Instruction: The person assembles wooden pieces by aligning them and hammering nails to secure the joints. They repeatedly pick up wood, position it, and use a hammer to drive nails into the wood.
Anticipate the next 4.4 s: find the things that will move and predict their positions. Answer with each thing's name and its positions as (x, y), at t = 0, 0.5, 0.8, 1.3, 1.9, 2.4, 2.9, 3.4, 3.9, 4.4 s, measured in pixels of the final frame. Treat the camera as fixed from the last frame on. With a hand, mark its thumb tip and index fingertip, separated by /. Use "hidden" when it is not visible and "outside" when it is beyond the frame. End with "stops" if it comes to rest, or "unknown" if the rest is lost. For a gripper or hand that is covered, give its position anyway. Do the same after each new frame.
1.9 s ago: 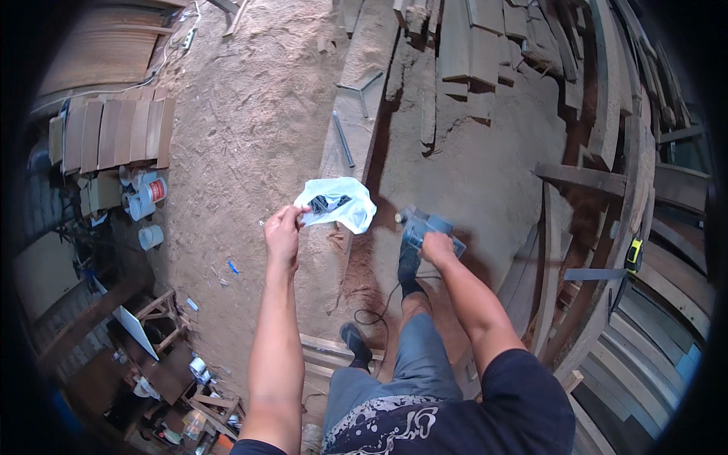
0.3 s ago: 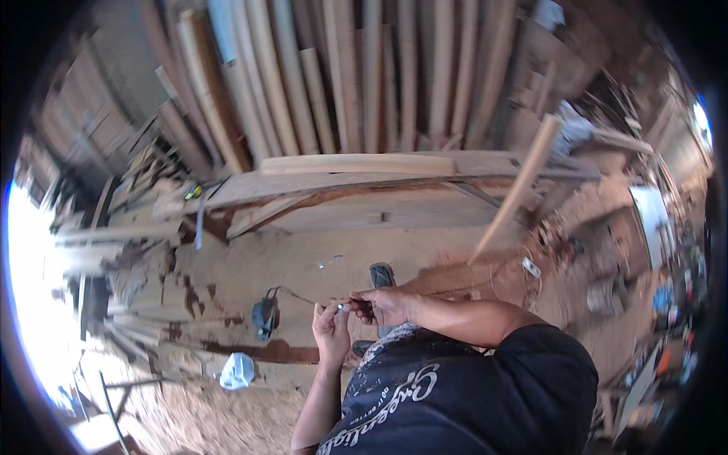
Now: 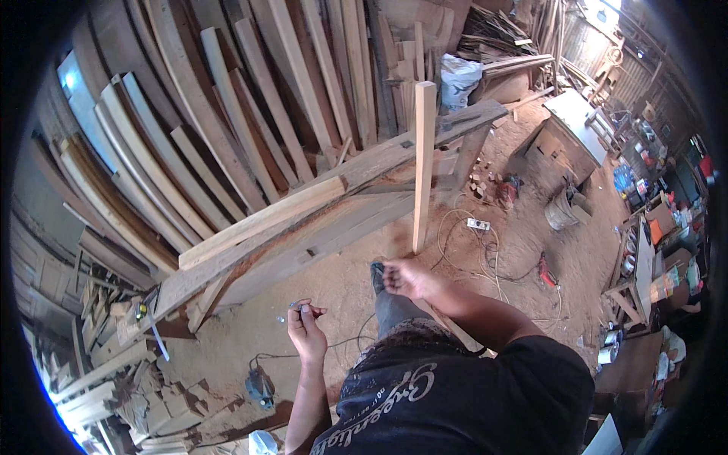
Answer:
pale wooden beam with holes: (262, 222) (262, 222) (268, 227) (269, 225) (260, 198) (278, 221) (274, 217) (289, 219) (280, 225) (282, 231)
pale wooden beam: (423, 166) (423, 166) (422, 155) (429, 156) (411, 167) (407, 168) (422, 178) stops
square-headed hammer: hidden hidden hidden hidden hidden hidden (456, 139) (468, 148) (355, 186) (342, 202)
left hand: (305, 306)/(311, 303) (306, 237)/(288, 222) (304, 224)/(286, 201) (304, 220)/(295, 204) (292, 193)/(283, 170) (316, 211)/(313, 193) (322, 207)/(307, 202) (334, 204)/(319, 201) (295, 223)/(279, 217) (294, 227)/(279, 219)
right hand: (385, 263)/(386, 270) (439, 138)/(446, 133) (418, 103)/(428, 82) (424, 100)/(439, 87) (402, 114)/(416, 97) (408, 115)/(413, 115) (471, 139)/(463, 125) (471, 160)/(474, 156) (358, 192)/(368, 186) (346, 208)/(354, 195)

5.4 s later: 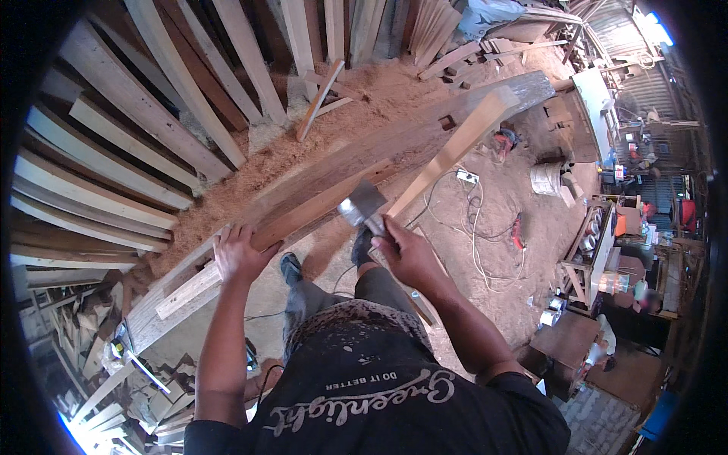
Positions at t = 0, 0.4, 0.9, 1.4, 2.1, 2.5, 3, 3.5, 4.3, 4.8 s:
pale wooden beam with holes: (264, 237) (261, 237) (239, 253) (230, 252) (226, 259) (239, 247) (238, 244) (255, 236) (267, 232) (275, 226)
square-headed hammer: (375, 223) (404, 191) (280, 257) (207, 298) (202, 302) (214, 292) (274, 250) (386, 202) (431, 252) (503, 148)
left hand: (279, 245)/(253, 232) (283, 243)/(256, 220) (168, 285)/(161, 288) (163, 300)/(172, 303) (162, 300)/(172, 305) (162, 300)/(171, 302) (213, 239)/(196, 234) (238, 236)/(215, 232) (367, 175)/(346, 168) (356, 173)/(345, 174)
right hand: (380, 236)/(390, 211) (404, 212)/(404, 202) (280, 257)/(286, 261) (206, 304)/(218, 307) (201, 308)/(214, 311) (213, 299)/(228, 295) (282, 265)/(300, 252) (383, 223)/(397, 212) (438, 264)/(442, 260) (498, 159)/(503, 151)

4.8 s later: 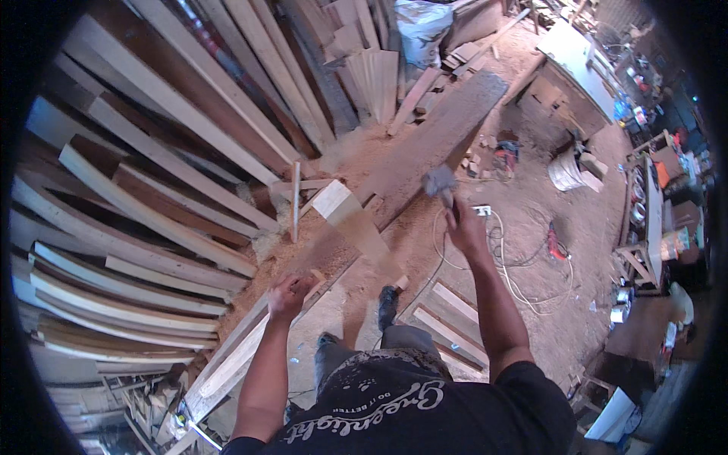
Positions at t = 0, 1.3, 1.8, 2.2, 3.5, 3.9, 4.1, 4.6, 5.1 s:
pale wooden beam with holes: (253, 338) (251, 344) (261, 344) (246, 351) (205, 352) (221, 346) (215, 346) (196, 374) (186, 388)
pale wooden beam: (362, 233) (362, 233) (375, 233) (395, 280) (338, 313) (333, 289) (327, 288) (301, 320) (282, 338)
square-headed hammer: (446, 197) (438, 170) stops
metal nails: hidden hidden hidden hidden hidden (335, 292) (325, 291) (280, 335) (243, 356)
left hand: (307, 281)/(302, 282) (295, 305)/(278, 285) (309, 320)/(287, 303) (286, 335)/(263, 312) (233, 353)/(193, 316) (239, 344)/(205, 309) (231, 343)/(197, 309) (221, 365)/(184, 335) (211, 382)/(178, 357)
right hand: (446, 211)/(453, 197) (387, 232)/(388, 226) (358, 197)/(357, 172) (399, 275)/(399, 246) (314, 328)/(307, 289) (305, 302)/(304, 258) (299, 304)/(296, 261) (264, 347)/(252, 306) (236, 366)/(213, 329)

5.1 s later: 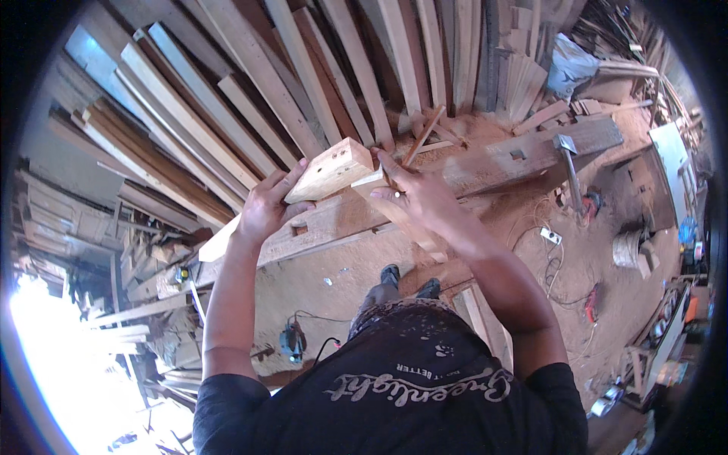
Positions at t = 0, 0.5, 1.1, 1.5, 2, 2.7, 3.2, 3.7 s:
pale wooden beam with holes: (279, 199) (297, 204) (313, 222) (318, 221) (310, 226) (310, 223) stops
pale wooden beam: (400, 216) (431, 212) (446, 230) (457, 222) (461, 225) (461, 221) (443, 212) (434, 213)
metal nails: (394, 189) (416, 185) (434, 208) (438, 211) (438, 211) (440, 210) (421, 186) (396, 155)
left hand: (314, 209)/(305, 158) (338, 211)/(330, 160) (402, 209)/(391, 174) (407, 214)/(397, 178) (401, 213)/(390, 178) (401, 209)/(389, 175) (407, 205)/(392, 169) (411, 201)/(394, 177)
right hand: (377, 196)/(380, 148) (400, 191)/(400, 145) (418, 212)/(420, 180) (419, 215)/(421, 185) (418, 211)/(420, 186) (419, 210)/(420, 187) (447, 165)/(444, 160) (393, 158)/(384, 146)

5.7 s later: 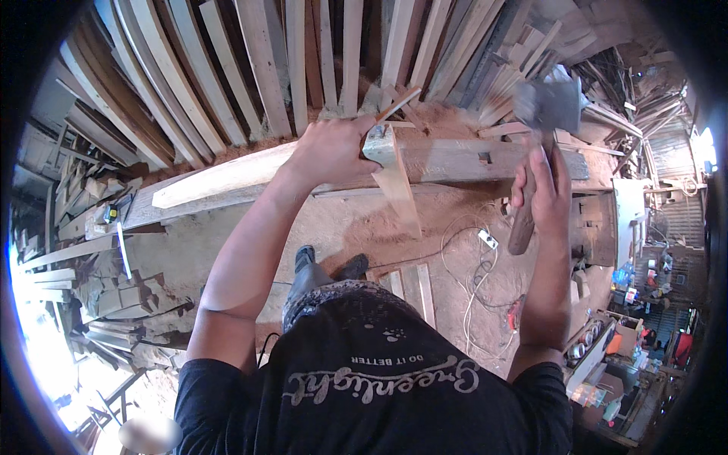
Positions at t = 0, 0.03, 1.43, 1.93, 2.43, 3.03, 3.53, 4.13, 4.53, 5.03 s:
square-headed hammer: (543, 136) (534, 118) (416, 69) (430, 41) (442, 71) (420, 157) (459, 135) (400, 114) (427, 50) (424, 41)
right hand: (527, 149)/(521, 142) (523, 143)/(516, 137) (427, 102)/(442, 67) (425, 81)/(449, 39) (425, 116)/(450, 99) (395, 188)/(407, 170) (431, 171)/(439, 166) (432, 149)/(444, 114) (418, 111)/(431, 79) (422, 93)/(441, 57)

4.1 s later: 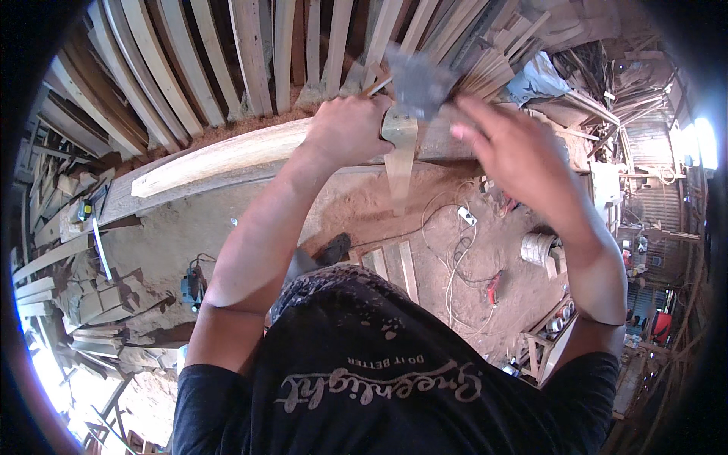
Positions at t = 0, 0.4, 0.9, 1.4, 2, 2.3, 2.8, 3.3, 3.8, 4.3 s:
pale wooden beam with holes: (262, 146) (264, 147) (260, 148) (260, 149) (263, 153) (259, 152) (262, 151) (263, 152) (263, 158) (277, 161)
pale wooden beam: (399, 174) (398, 173) (395, 173) (397, 174) (401, 182) (396, 175) (398, 177) (399, 180) (422, 183) (422, 183)
square-headed hammer: (430, 91) (481, 37) (480, 28) (486, 38) (438, 120) (527, 8) (521, 13) (441, 118) (445, 235) (391, 308)
left hand: (384, 146)/(379, 112) (385, 147)/(386, 109) (383, 149)/(374, 118) (386, 149)/(376, 118) (387, 162)/(380, 130) (384, 155)/(373, 124) (384, 153)/(377, 124) (385, 156)/(377, 128) (382, 163)/(382, 121) (373, 162)/(377, 130)
right hand: (459, 128)/(468, 96) (465, 91)/(471, 62) (473, 76)/(486, 45) (472, 87)/(482, 64) (463, 140)/(473, 118) (517, 50)/(516, 21) (486, 71)/(494, 45) (464, 137)/(477, 127) (435, 242)/(442, 237) (384, 309)/(388, 313)

